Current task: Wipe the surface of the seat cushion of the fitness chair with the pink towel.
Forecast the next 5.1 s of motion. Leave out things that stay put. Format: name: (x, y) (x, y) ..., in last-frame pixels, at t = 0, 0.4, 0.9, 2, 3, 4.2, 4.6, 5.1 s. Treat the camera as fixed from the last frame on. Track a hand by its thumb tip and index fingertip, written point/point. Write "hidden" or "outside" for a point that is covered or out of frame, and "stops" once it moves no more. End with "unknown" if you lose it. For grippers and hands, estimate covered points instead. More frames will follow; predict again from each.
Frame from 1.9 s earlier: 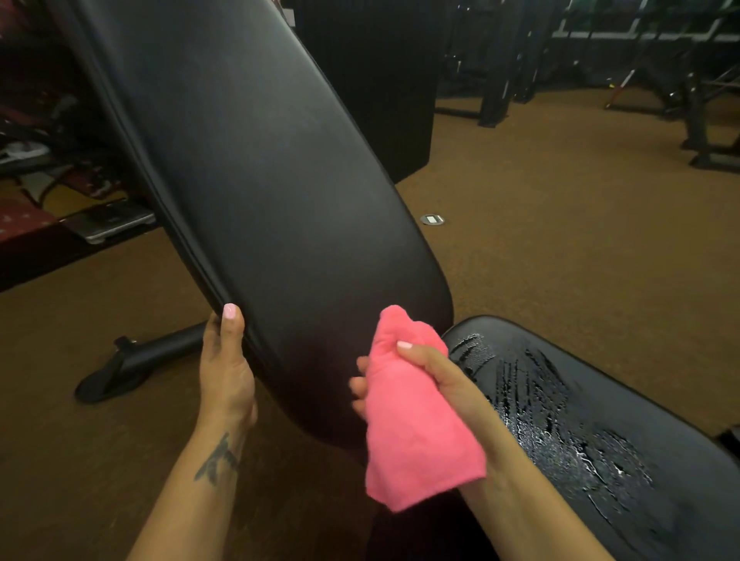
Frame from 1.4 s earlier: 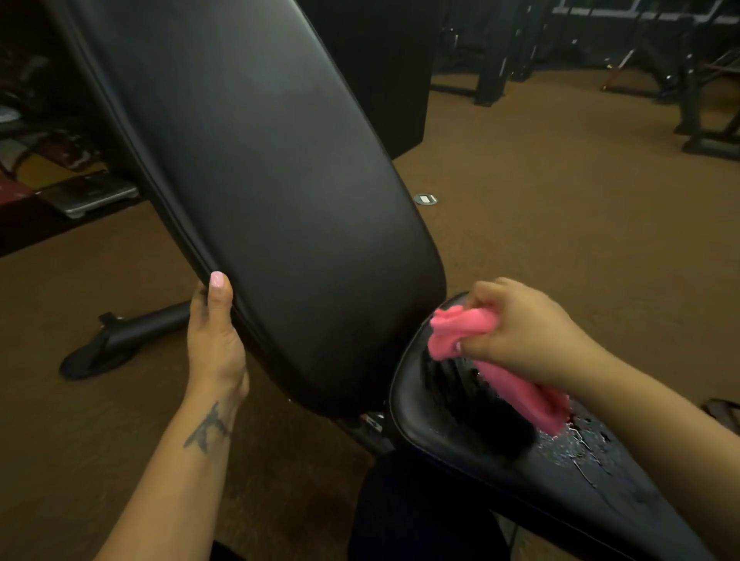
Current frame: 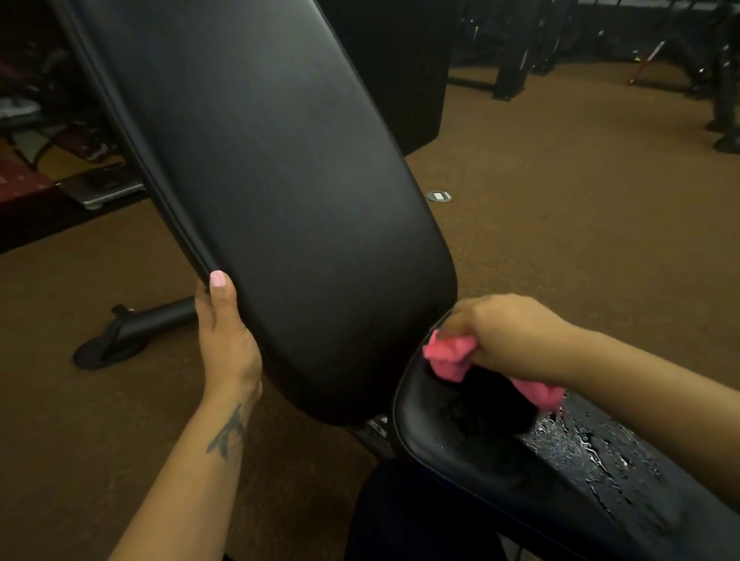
pink towel: (457, 356) (460, 367) (467, 352) (448, 348) (421, 421) (467, 376) (489, 357) (479, 323)
left hand: (213, 273)/(212, 263) (214, 278)/(190, 272) (405, 430)/(394, 393) (379, 411)/(392, 379) (370, 405)/(401, 381) (386, 404)/(395, 376) stops
right hand: (442, 350)/(436, 349) (460, 370)/(437, 357) (465, 362)/(453, 341) (438, 349)/(425, 339) (416, 428)/(406, 417) (457, 378)/(447, 365) (477, 353)/(465, 341) (467, 322)/(470, 319)

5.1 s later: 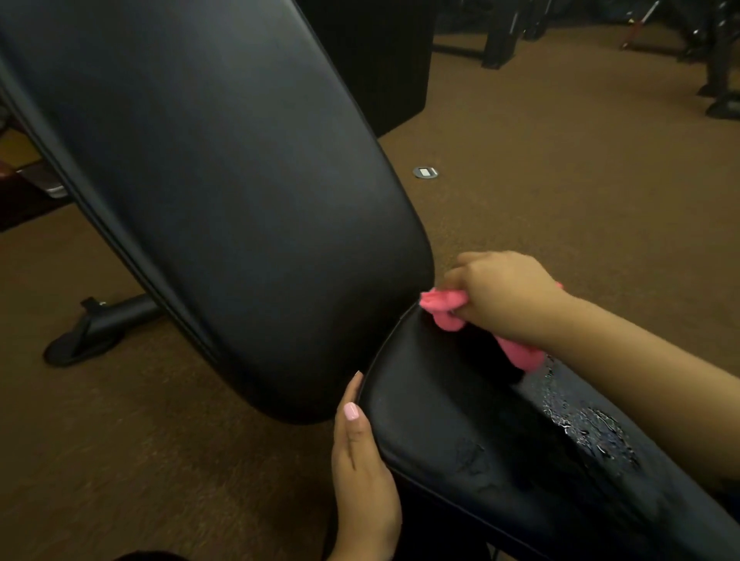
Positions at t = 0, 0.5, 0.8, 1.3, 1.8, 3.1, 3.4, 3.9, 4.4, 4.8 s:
pink towel: (451, 309) (453, 287) (476, 301) (492, 288) (492, 287) (449, 326) (467, 324) (424, 369) (432, 427) (439, 417)
left hand: (350, 404)/(360, 369) (350, 402)/(358, 366) (349, 402)/(357, 366) (345, 398)/(359, 367) (348, 400)/(361, 368) (355, 385)/(361, 367) (350, 398)/(361, 369) (354, 395)/(364, 365) (365, 392)/(367, 363) (363, 393)/(366, 365)
right hand: (438, 308)/(442, 304) (444, 285)/(462, 292) (473, 300)/(467, 296) (494, 286)/(487, 284) (494, 289)/(496, 280) (455, 328)/(448, 323) (460, 319)/(437, 306) (422, 368)/(397, 354) (445, 435)/(422, 434) (457, 426)/(438, 425)

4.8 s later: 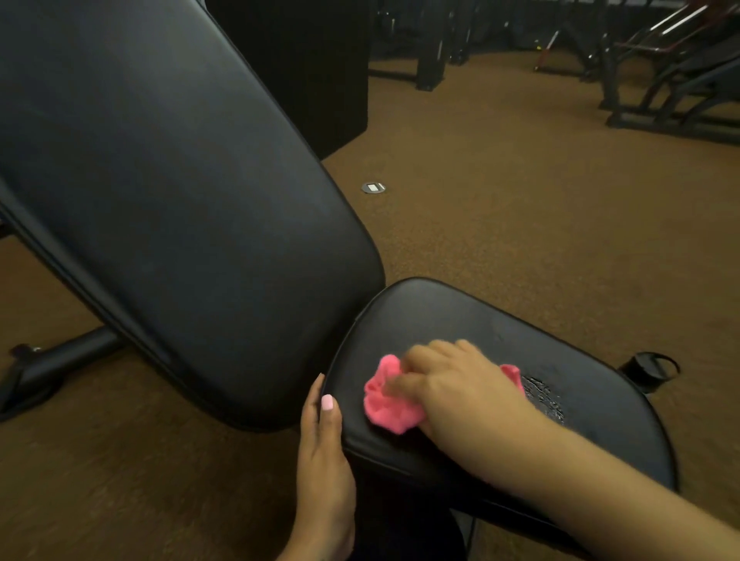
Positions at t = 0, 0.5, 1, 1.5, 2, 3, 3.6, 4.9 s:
pink towel: (394, 400) (402, 438) (473, 480) (540, 488) (580, 482) hidden hidden hidden
right hand: (410, 404)/(396, 409) (429, 448)/(406, 445) (497, 494)/(463, 479) (568, 499)/(525, 481) (617, 502)/(559, 473) unknown

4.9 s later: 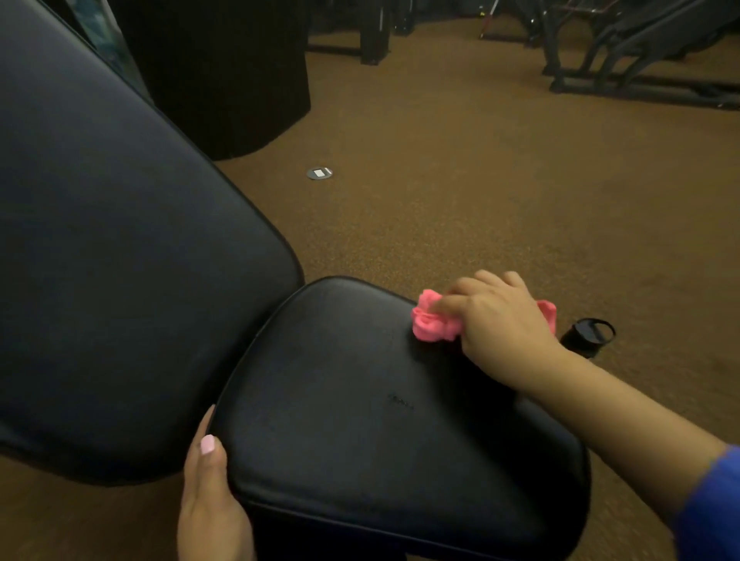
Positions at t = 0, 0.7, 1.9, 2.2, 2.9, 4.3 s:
pink towel: hidden hidden hidden (371, 389) (362, 279) (293, 349)

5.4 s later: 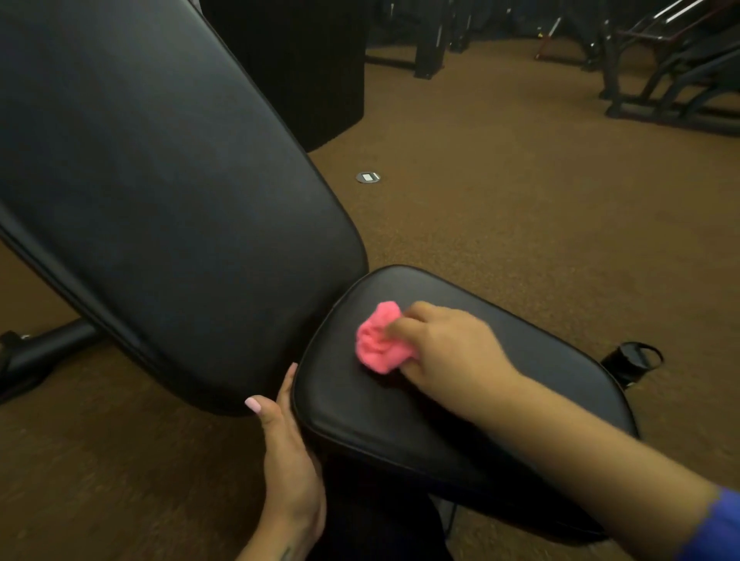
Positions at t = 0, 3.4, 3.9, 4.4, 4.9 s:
pink towel: (384, 341) (303, 344) (392, 288) hidden hidden
right hand: (396, 365)/(389, 344) (321, 346)/(295, 326) (379, 274)/(378, 266) unknown

